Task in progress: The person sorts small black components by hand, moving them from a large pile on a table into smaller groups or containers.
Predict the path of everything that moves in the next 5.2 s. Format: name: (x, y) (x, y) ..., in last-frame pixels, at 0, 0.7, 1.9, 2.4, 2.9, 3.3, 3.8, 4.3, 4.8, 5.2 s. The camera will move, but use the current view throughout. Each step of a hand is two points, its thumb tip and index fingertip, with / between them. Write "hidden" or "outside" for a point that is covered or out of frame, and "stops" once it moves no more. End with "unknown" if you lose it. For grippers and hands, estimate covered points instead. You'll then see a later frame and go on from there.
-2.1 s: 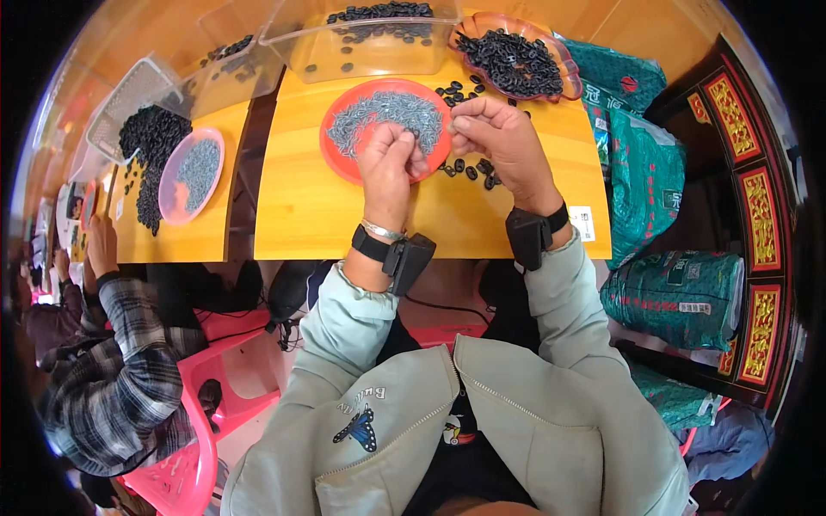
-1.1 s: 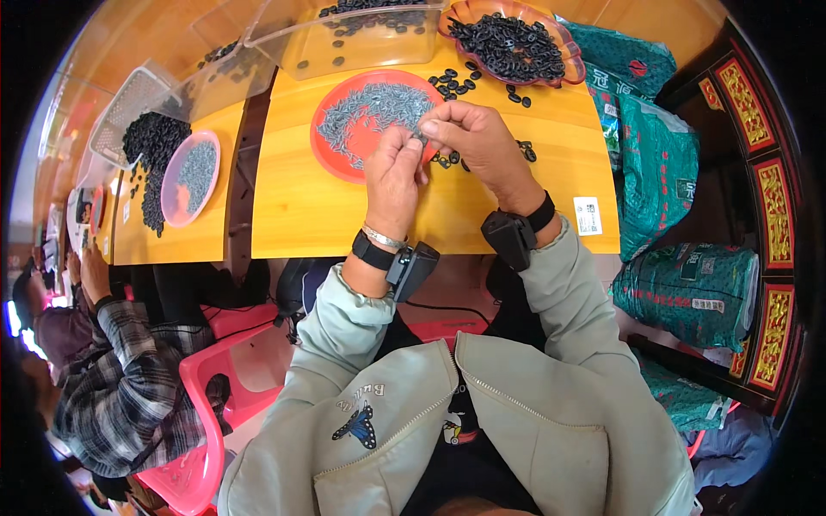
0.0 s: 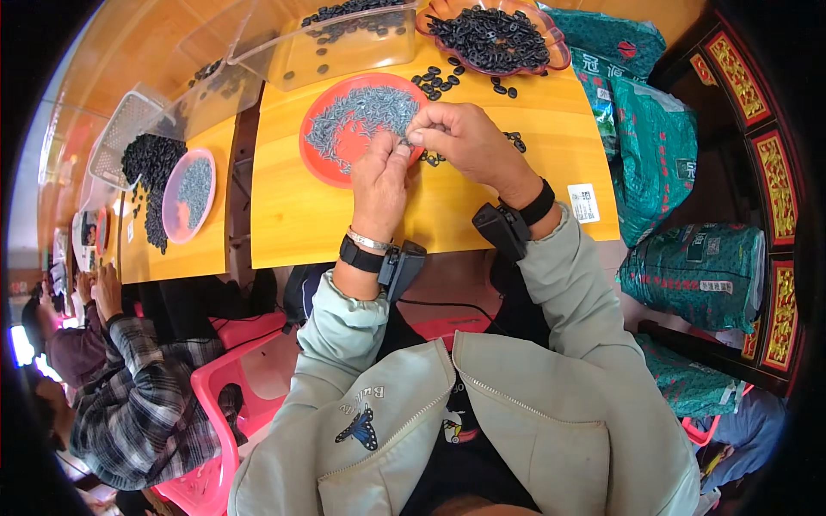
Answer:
small black plastic insert: (405, 143) (387, 132) (377, 133) (374, 132) (377, 132) (378, 132) (393, 139) (398, 139) stops
black oval plastic shell: hidden hidden hidden hidden hidden (450, 143) (422, 135) (410, 134) (419, 122) (411, 128)
left hand: (403, 148)/(402, 160) (387, 136)/(393, 148) (376, 136)/(380, 149) (374, 134)/(377, 147) (376, 134)/(379, 149) (378, 135)/(383, 145) (391, 142)/(399, 148) (398, 143)/(405, 149) (401, 142)/(405, 155) (404, 144)/(408, 157)
right hand: (419, 137)/(416, 139) (447, 114)/(438, 110) (451, 134)/(450, 135) (468, 121)/(466, 117) (457, 142)/(455, 137) (453, 145)/(448, 137) (428, 142)/(422, 128) (418, 135)/(407, 125) (429, 123)/(416, 114) (424, 128)/(413, 123)

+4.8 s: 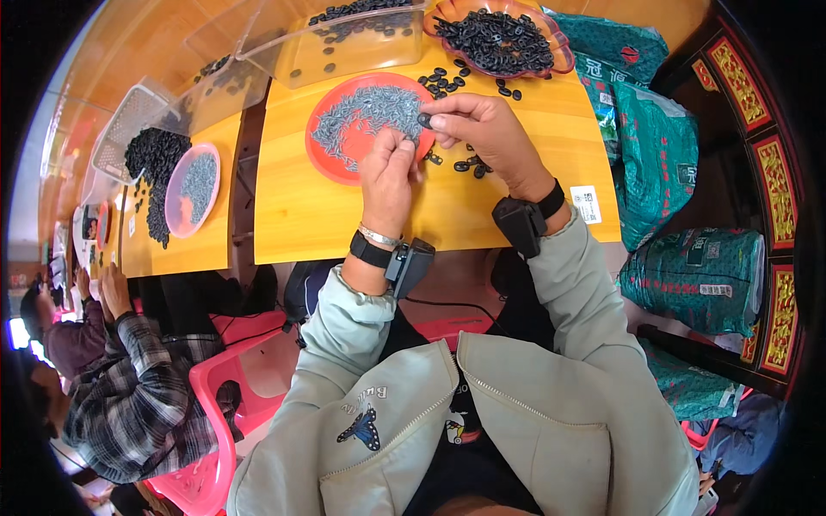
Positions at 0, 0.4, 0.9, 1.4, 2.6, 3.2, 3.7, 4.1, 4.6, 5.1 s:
black oval plastic shell: (425, 121) (417, 128) (409, 132) (404, 134) stops
left hand: (406, 141)/(410, 154) (409, 143)/(413, 156) (406, 143)/(410, 154) (399, 139)/(406, 153) (410, 145)/(400, 128) (404, 151)/(391, 135) (402, 148)/(393, 134) stops
right hand: (435, 123)/(421, 114) (429, 128)/(419, 122) (420, 132)/(410, 125) (415, 149)/(405, 132) (424, 150)/(408, 135) (420, 153)/(402, 135) (421, 149)/(402, 130) (426, 144)/(403, 127) (427, 141)/(406, 129) (420, 142)/(402, 133)

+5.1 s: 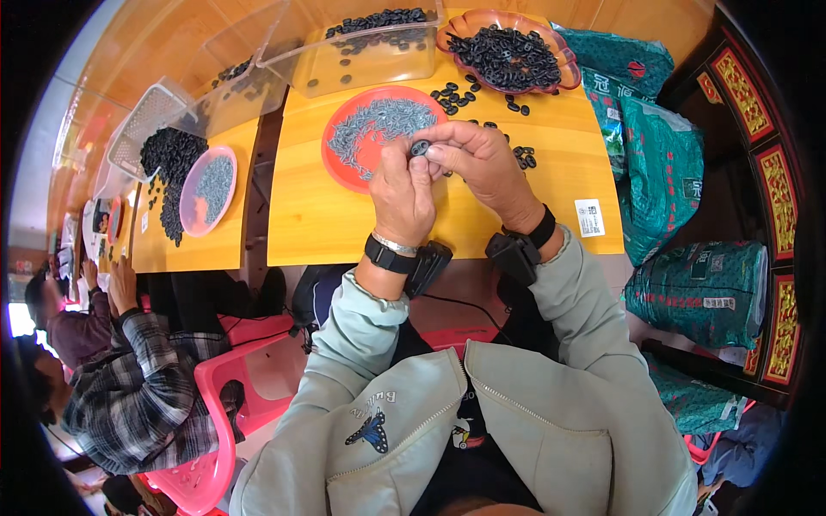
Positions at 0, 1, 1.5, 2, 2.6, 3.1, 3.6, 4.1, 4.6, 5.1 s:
small black plastic insert: hidden hidden hidden hidden (418, 139) (382, 132) (326, 136) stops
left hand: (418, 155)/(412, 142) (399, 141)/(401, 142) (376, 131)/(382, 137) (383, 130)/(390, 135) (415, 144)/(418, 148) (378, 134)/(381, 136) (319, 139)/(324, 139) (317, 136)/(323, 137) (317, 135)/(323, 136) (324, 135)/(330, 137)
right hand: (432, 152)/(415, 143) (417, 30)/(410, 17) (483, 106)/(480, 100) (474, 129)/(479, 126) (427, 143)/(421, 139) (409, 132)/(407, 130) (409, 123)/(399, 117) (415, 147)/(414, 144) (416, 141)/(415, 140) (419, 152)/(419, 150)

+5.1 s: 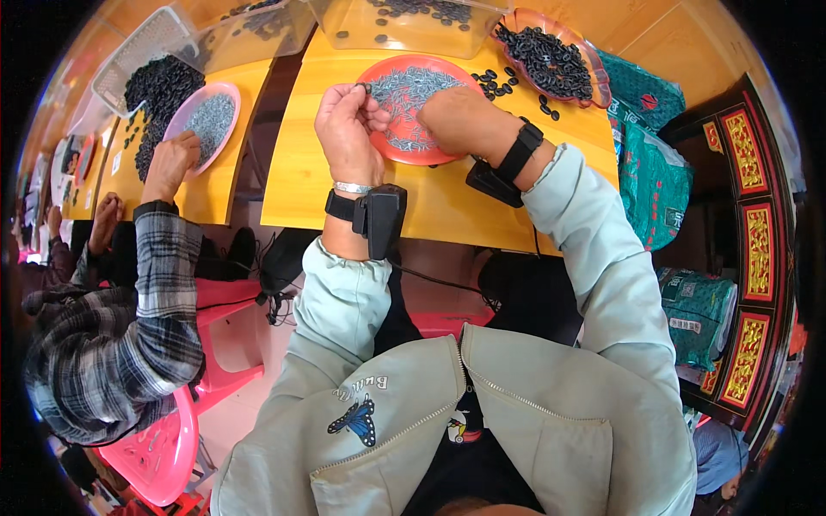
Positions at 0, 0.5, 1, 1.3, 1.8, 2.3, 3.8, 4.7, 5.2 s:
small black plastic insert: (363, 86) (395, 91) (458, 118) (473, 129) (467, 132) (470, 135) (461, 136) (452, 133) (439, 120)
small metal spring: hidden (457, 95) (479, 119) (473, 123) (479, 124) (478, 132) (469, 134) (459, 130) hidden
left hand: (354, 87)/(361, 91) (388, 90)/(393, 93) (452, 118)/(454, 122) (465, 129)/(468, 133) (463, 133)/(468, 133) (466, 138)/(468, 140) (459, 138)/(461, 146) (451, 134)/(452, 143) (435, 121)/(440, 125)
right hand: (440, 129)/(439, 127) (460, 105)/(464, 101) (492, 121)/(484, 116) (488, 121)/(478, 119) (492, 124)/(483, 123) (494, 133)/(486, 131) (485, 136)/(482, 134) (472, 133)/(473, 131) (542, 115)/(542, 110)

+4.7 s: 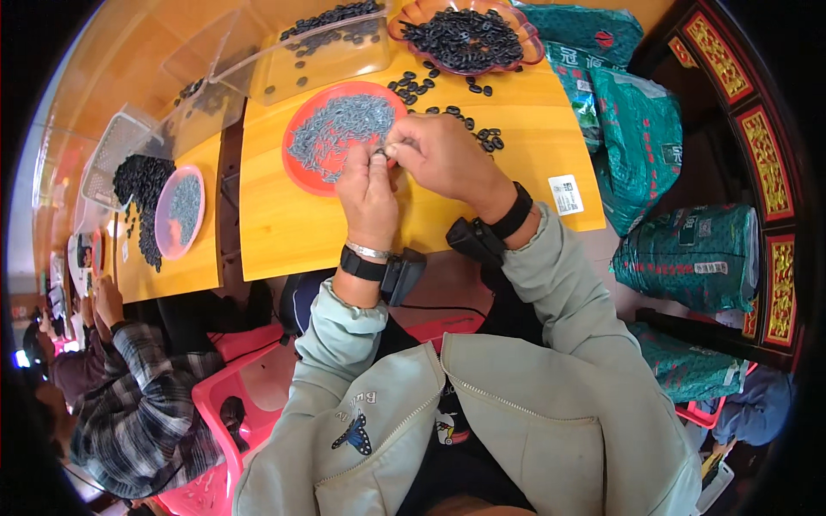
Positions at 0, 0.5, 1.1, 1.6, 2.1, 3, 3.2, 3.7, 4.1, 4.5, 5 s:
small black plastic insert: (381, 152) (365, 144) (367, 145) (369, 146) (369, 143) (373, 145) (375, 147) (375, 148) (373, 149) stops
black oval plastic shell: hidden hidden hidden (441, 117) (388, 144) (395, 130) (394, 130) (381, 135) (382, 131) (375, 140) (372, 143)
left hand: (380, 154)/(385, 162) (362, 147)/(368, 149) (365, 147)/(371, 151) (368, 147)/(373, 150) (359, 145)/(369, 146) (370, 146)/(375, 149) (373, 148)/(377, 151) (373, 149)/(379, 151) (369, 150)/(376, 151) (369, 150)/(373, 155) (365, 151)/(370, 156)
right hand: (396, 147)/(399, 144) (477, 96)/(477, 91) (467, 123)/(468, 115) (450, 124)/(445, 113) (398, 148)/(383, 140) (408, 129)/(391, 126) (408, 128)/(391, 126) (392, 133)/(385, 128) (394, 132)/(386, 123) (391, 138)/(381, 133) (384, 147)/(378, 145)

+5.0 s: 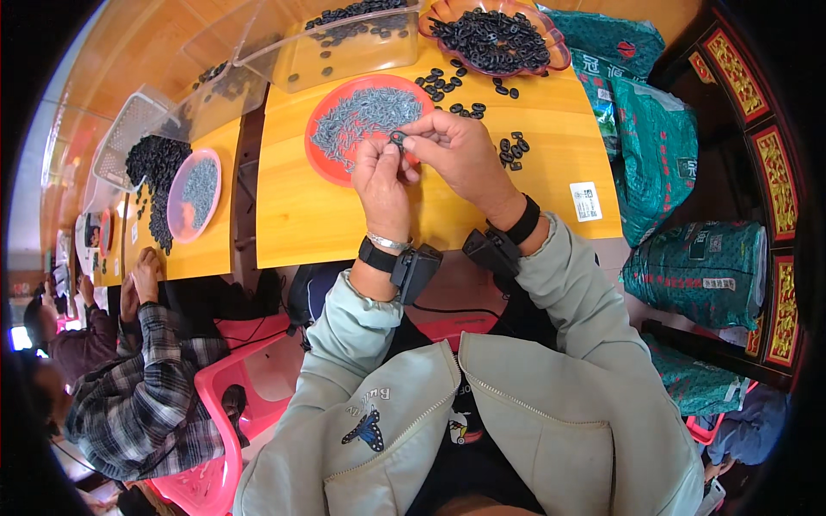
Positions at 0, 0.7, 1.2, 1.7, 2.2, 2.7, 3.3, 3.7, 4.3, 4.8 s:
black oval plastic shell: (399, 138) (402, 141) (403, 138) (402, 139) (398, 144) (399, 151) (400, 151) (400, 157) (401, 162) (410, 167)
left hand: (391, 145)/(396, 151) (392, 149)/(395, 155) (393, 146)/(399, 153) (396, 148)/(390, 132) (396, 154)/(392, 136) (393, 163)/(391, 142) (396, 166)/(393, 145) (394, 168)/(393, 147) (397, 176)/(395, 150) (408, 179)/(402, 156)
right hand: (411, 143)/(405, 140) (410, 157)/(407, 133) (417, 153)/(409, 131) (413, 157)/(408, 131) (412, 159)/(406, 135) (411, 169)/(400, 146) (411, 167)/(398, 142) (410, 172)/(400, 149) (413, 178)/(400, 153) (421, 189)/(407, 159)

